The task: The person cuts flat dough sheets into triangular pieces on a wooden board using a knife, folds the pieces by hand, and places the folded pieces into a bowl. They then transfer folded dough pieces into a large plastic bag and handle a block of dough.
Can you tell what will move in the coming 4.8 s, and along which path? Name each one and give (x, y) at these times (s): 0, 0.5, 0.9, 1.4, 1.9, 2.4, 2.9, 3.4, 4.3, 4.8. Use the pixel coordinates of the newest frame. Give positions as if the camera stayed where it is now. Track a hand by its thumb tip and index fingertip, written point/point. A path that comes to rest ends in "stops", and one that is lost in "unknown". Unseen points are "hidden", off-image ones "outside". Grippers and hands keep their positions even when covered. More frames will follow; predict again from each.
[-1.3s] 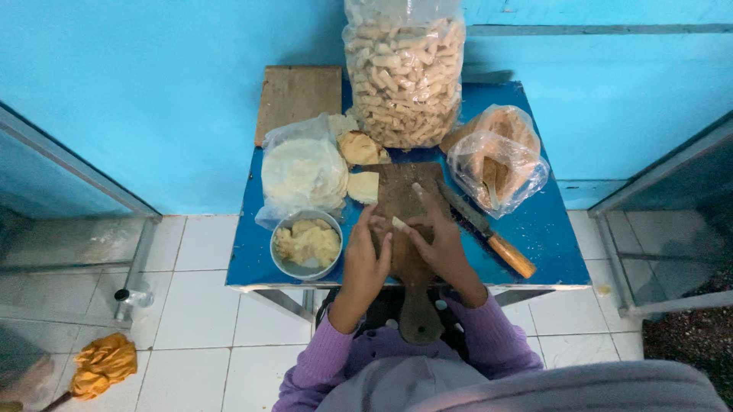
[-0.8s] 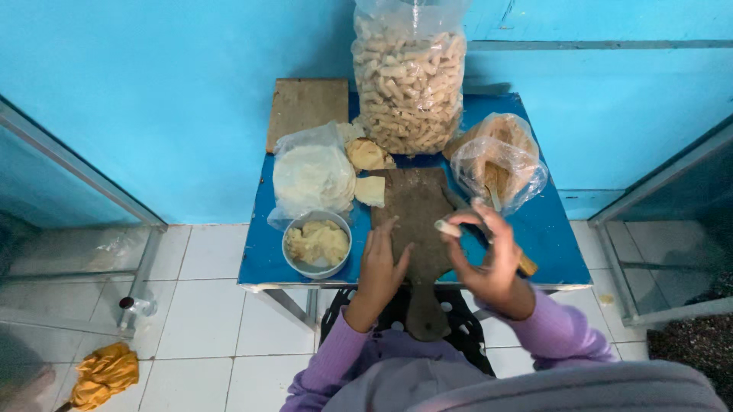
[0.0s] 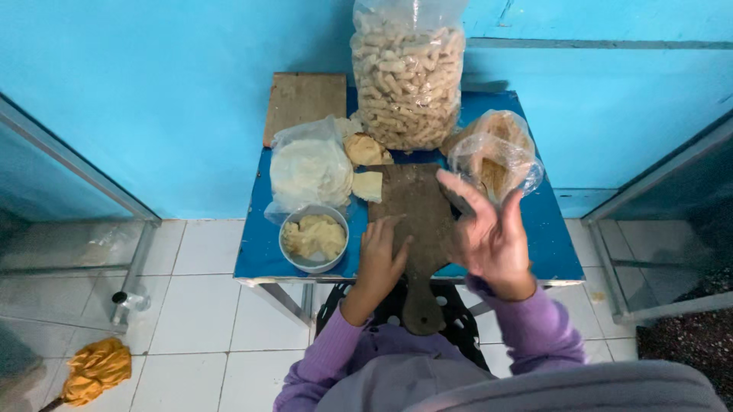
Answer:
left hand: (410, 239)/(402, 215) (433, 213)/(430, 196) (425, 217)/(418, 203) (416, 221)/(413, 217) (416, 220)/(415, 215) (412, 218)/(414, 216) (415, 219)/(412, 214) (415, 219)/(416, 214) (407, 212)/(404, 213) (409, 212)/(409, 209)
right hand: (519, 192)/(440, 176) (470, 200)/(428, 186) (472, 211)/(414, 198) (468, 225)/(407, 206) (461, 230)/(409, 205) (456, 229)/(415, 199) (425, 235)/(418, 196) (431, 235)/(419, 199) (415, 238)/(412, 202) (441, 237)/(415, 201)

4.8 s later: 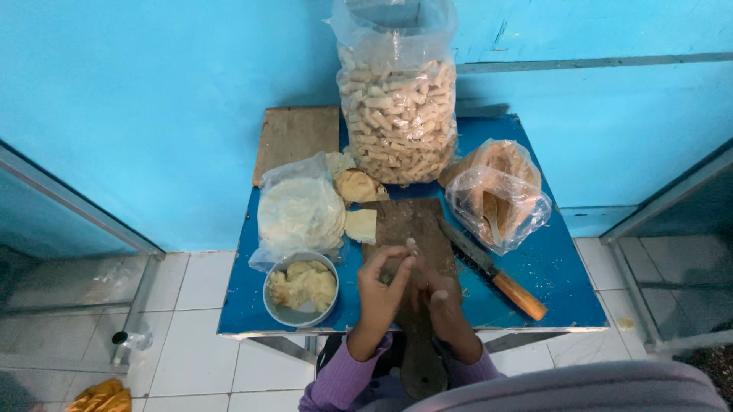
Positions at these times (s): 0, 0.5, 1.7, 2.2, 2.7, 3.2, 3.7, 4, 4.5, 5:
thin clear plastic bag of dough sheets: (299, 208) (299, 208) (299, 208) (259, 193) (260, 188) (264, 186) (270, 187) (272, 187) (284, 191) (292, 217)
stack of cut dough pieces: hidden hidden hidden hidden hidden (298, 217) (296, 216) (297, 220) (331, 196) (348, 262)
left hand: (407, 259)/(406, 255) (419, 265)/(413, 260) (308, 268)/(294, 254) (232, 218)/(232, 217) (235, 219)/(235, 220) (240, 219)/(239, 218) (245, 219)/(244, 219) (245, 222)/(244, 222) (275, 231)/(274, 225) (340, 277)/(315, 238)
right hand: (441, 291)/(413, 245) (478, 277)/(415, 245) (369, 248)/(364, 189) (310, 223)/(304, 152) (299, 229)/(264, 168) (315, 195)/(323, 140) (303, 203)/(299, 166) (301, 217)/(296, 176) (340, 196)/(341, 141) (366, 238)/(355, 185)

